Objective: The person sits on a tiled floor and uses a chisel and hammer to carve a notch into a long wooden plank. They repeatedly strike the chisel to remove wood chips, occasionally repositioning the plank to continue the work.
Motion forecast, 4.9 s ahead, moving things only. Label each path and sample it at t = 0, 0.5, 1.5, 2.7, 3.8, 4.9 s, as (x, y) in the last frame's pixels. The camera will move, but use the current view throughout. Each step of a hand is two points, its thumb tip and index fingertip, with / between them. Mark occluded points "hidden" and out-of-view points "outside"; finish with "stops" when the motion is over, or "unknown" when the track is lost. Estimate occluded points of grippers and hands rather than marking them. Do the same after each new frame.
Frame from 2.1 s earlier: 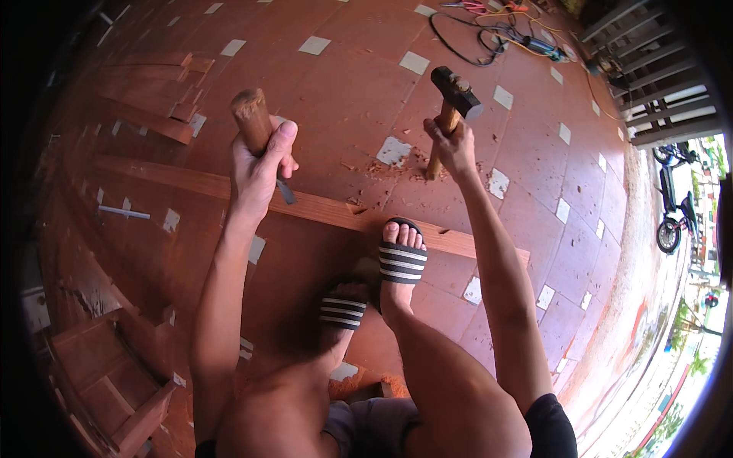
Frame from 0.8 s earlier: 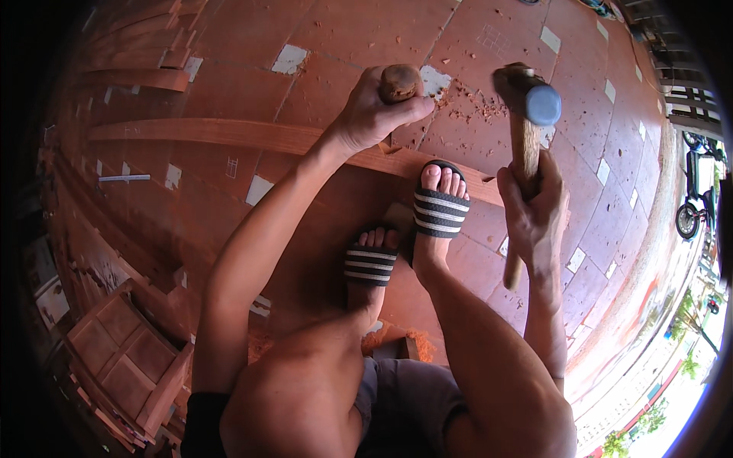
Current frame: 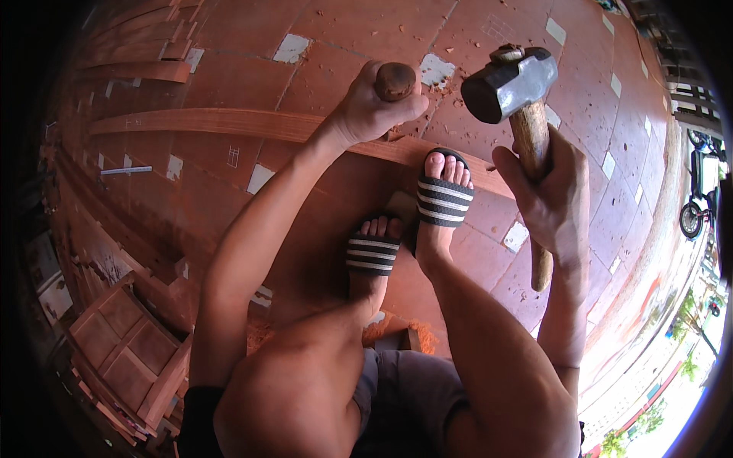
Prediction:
small sledgehammer with wooden handle: (527, 120) (424, 114) (482, 87) (429, 94) (536, 96) (517, 95)
wood-handled chisel: (393, 94) (389, 96) (382, 99) hidden (445, 91) (433, 121)
left hand: (427, 105)/(405, 109) (411, 132)/(413, 109) (411, 119)/(408, 112) (401, 129)/(406, 90) (483, 105)/(470, 96) (462, 146)/(455, 122)
right hand: (498, 150)/(520, 154) (461, 147)/(472, 129) (494, 131)/(514, 120) (457, 145)/(466, 113) (517, 119)/(532, 102) (501, 129)/(515, 112)

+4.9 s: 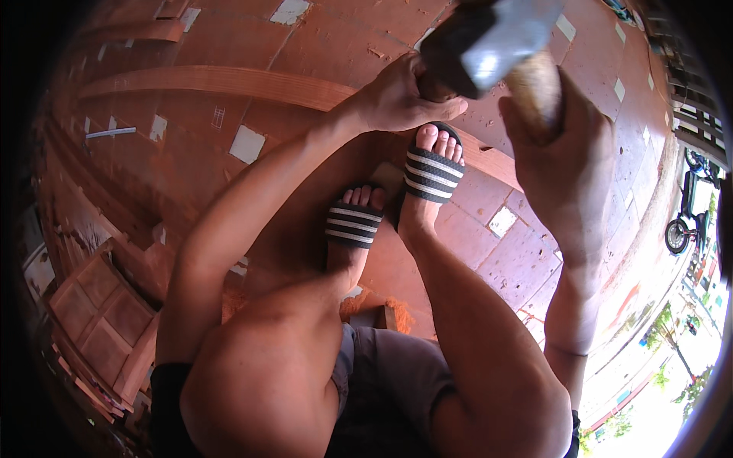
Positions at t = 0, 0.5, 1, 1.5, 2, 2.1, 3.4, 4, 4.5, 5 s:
small sledgehammer with wooden handle: (527, 71) (489, 89) (480, 81) (512, 77) (529, 73) (490, 80) (583, 77) (547, 83) (528, 70) (526, 66)
wood-handled chisel: (433, 89) hidden hidden hidden (450, 87) (450, 87) (452, 83) (441, 33) (402, 49) (394, 50)
left hand: (461, 118)/(455, 94) (460, 108)/(457, 89) (460, 118)/(457, 89) (478, 100)/(471, 84) (471, 109)/(457, 98) (475, 113)/(464, 99) (476, 106)/(466, 93) (489, 37)/(480, 41) (448, 59)/(420, 67) (433, 63)/(411, 71)
right hand: (507, 102)/(523, 88) (497, 121)/(508, 101) (491, 110)/(498, 84) (508, 108)/(524, 97) (503, 103)/(518, 92) (495, 112)/(506, 95) (525, 99)/(540, 81) (521, 110)/(540, 109) (505, 101)/(526, 87) (502, 98)/(523, 73)

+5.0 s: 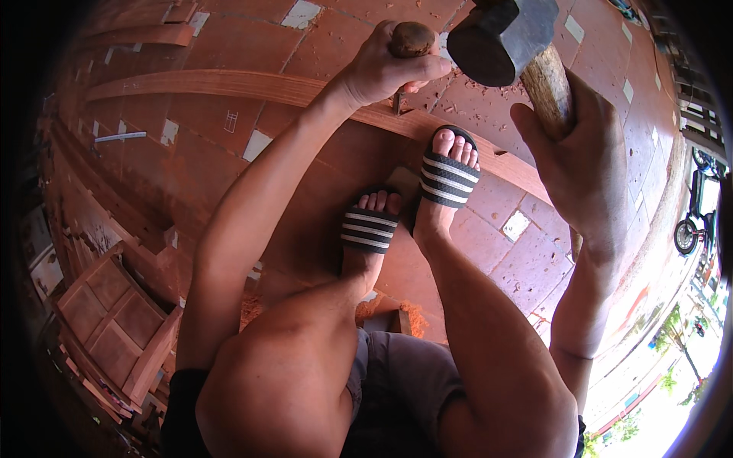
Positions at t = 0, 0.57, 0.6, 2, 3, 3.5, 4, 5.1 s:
small sledgehammer with wooden handle: (538, 73) (476, 51) (454, 64) (556, 87) (471, 98) (466, 95) (532, 94) (492, 71)
wood-handled chisel: (408, 57) (407, 82) (409, 81) (474, 67) hidden hidden (414, 72) hidden
left hand: (447, 71)/(425, 78) (443, 102)/(439, 84) (441, 106)/(439, 79) (505, 96)/(516, 62) (456, 131)/(454, 106) (453, 125)/(458, 83) (445, 87)/(436, 78) (463, 118)/(459, 100)
right hand: (516, 106)/(535, 80) (496, 88)/(507, 57) (488, 95)/(497, 64) (535, 115)/(551, 103) (506, 128)/(516, 117) (497, 126)/(508, 114) (525, 124)/(543, 95) (515, 117)/(525, 93)

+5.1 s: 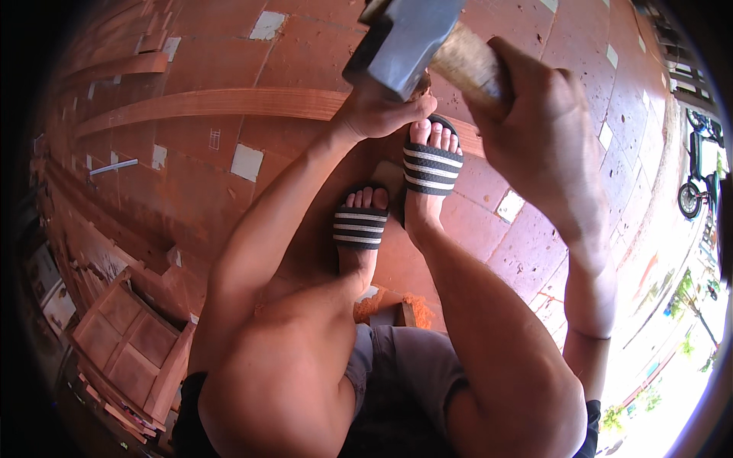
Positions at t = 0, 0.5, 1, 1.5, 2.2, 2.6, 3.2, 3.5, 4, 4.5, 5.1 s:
small sledgehammer with wooden handle: (449, 53) (450, 59) (441, 50) (429, 70) (428, 60) (415, 78) (458, 57) (463, 64) (467, 58) (427, 40) (376, 83)
wood-handled chisel: hidden hidden hidden hidden hidden hidden (378, 19) (368, 38) (363, 46) hidden hidden
left hand: (433, 105)/(427, 88) (436, 101)/(434, 71) (434, 93)/(426, 78) (430, 102)/(427, 76) (426, 100)/(432, 68) (423, 114)/(418, 81) (407, 21)/(409, 10) (400, 24)/(395, 30) (399, 38)/(392, 47) (400, 70)/(402, 52) (390, 127)/(390, 76)
right hand: (480, 96)/(487, 70) (469, 104)/(487, 79) (473, 95)/(477, 60) (464, 108)/(470, 84) (462, 96)/(469, 73) (457, 113)/(457, 88) (475, 97)/(484, 79) (473, 102)/(489, 76) (468, 98)/(490, 55) (450, 80)/(461, 52) (443, 108)/(440, 80)

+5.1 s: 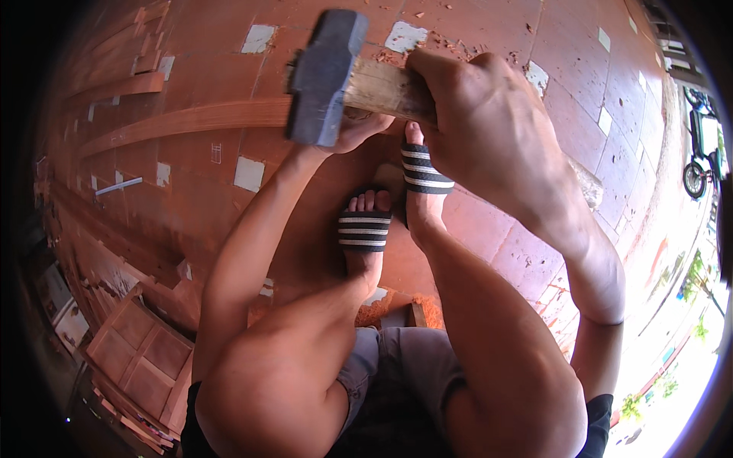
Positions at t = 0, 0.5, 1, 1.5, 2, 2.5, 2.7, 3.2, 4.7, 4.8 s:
small sledgehammer with wooden handle: (366, 87) (391, 88) (518, 45) (552, 56) (530, 70) (522, 59) (524, 58) (536, 59) (411, 97) (412, 92)
wood-handled chisel: hidden hidden hidden (447, 47) (463, 63) (422, 41) (433, 55) (438, 68) hidden hidden
left hand: (388, 128)/(383, 79) (392, 133)/(389, 88) (490, 39)/(481, 16) (477, 54)/(457, 55) (480, 75)/(462, 71) (461, 53)/(450, 36) (471, 73)/(454, 60) (475, 90)/(447, 82) (418, 136)/(411, 85) (418, 126)/(408, 79)
right hand: (434, 107)/(429, 79) (441, 117)/(436, 100) (520, 75)/(526, 65) (536, 77)/(544, 65) (509, 82)/(525, 94) (498, 87)/(518, 90) (491, 89)/(512, 94) (501, 98)/(523, 102) (450, 118)/(451, 98) (454, 115)/(449, 87)

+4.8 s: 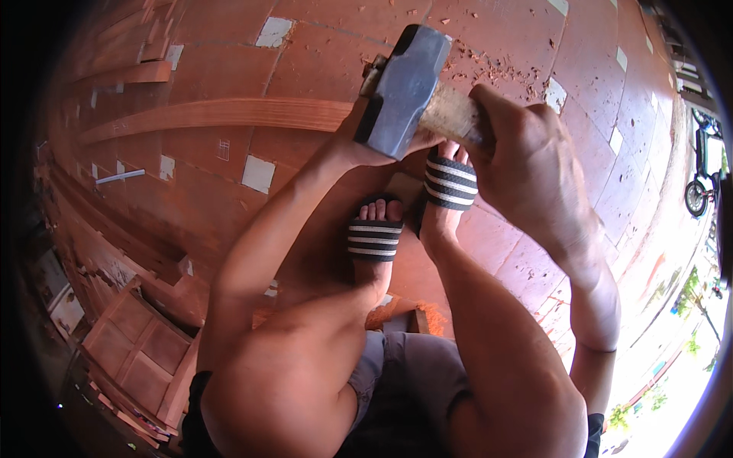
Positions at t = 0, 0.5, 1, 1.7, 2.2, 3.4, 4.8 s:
small sledgehammer with wooden handle: (440, 110) (475, 89) (434, 100) (442, 103) (448, 92) (444, 86) (584, 96)
wood-handled chisel: hidden (375, 103) hidden hidden hidden hidden (484, 53)
left hand: (439, 142)/(433, 93) (422, 132)/(415, 108) (437, 137)/(438, 105) (445, 137)/(443, 90) (451, 125)/(447, 84) (439, 130)/(440, 93) (531, 65)/(518, 68)
right hand: (481, 138)/(478, 108) (504, 126)/(504, 87) (481, 126)/(484, 107) (493, 131)/(485, 106) (495, 128)/(483, 90) (486, 122)/(486, 93) (561, 111)/(575, 107)

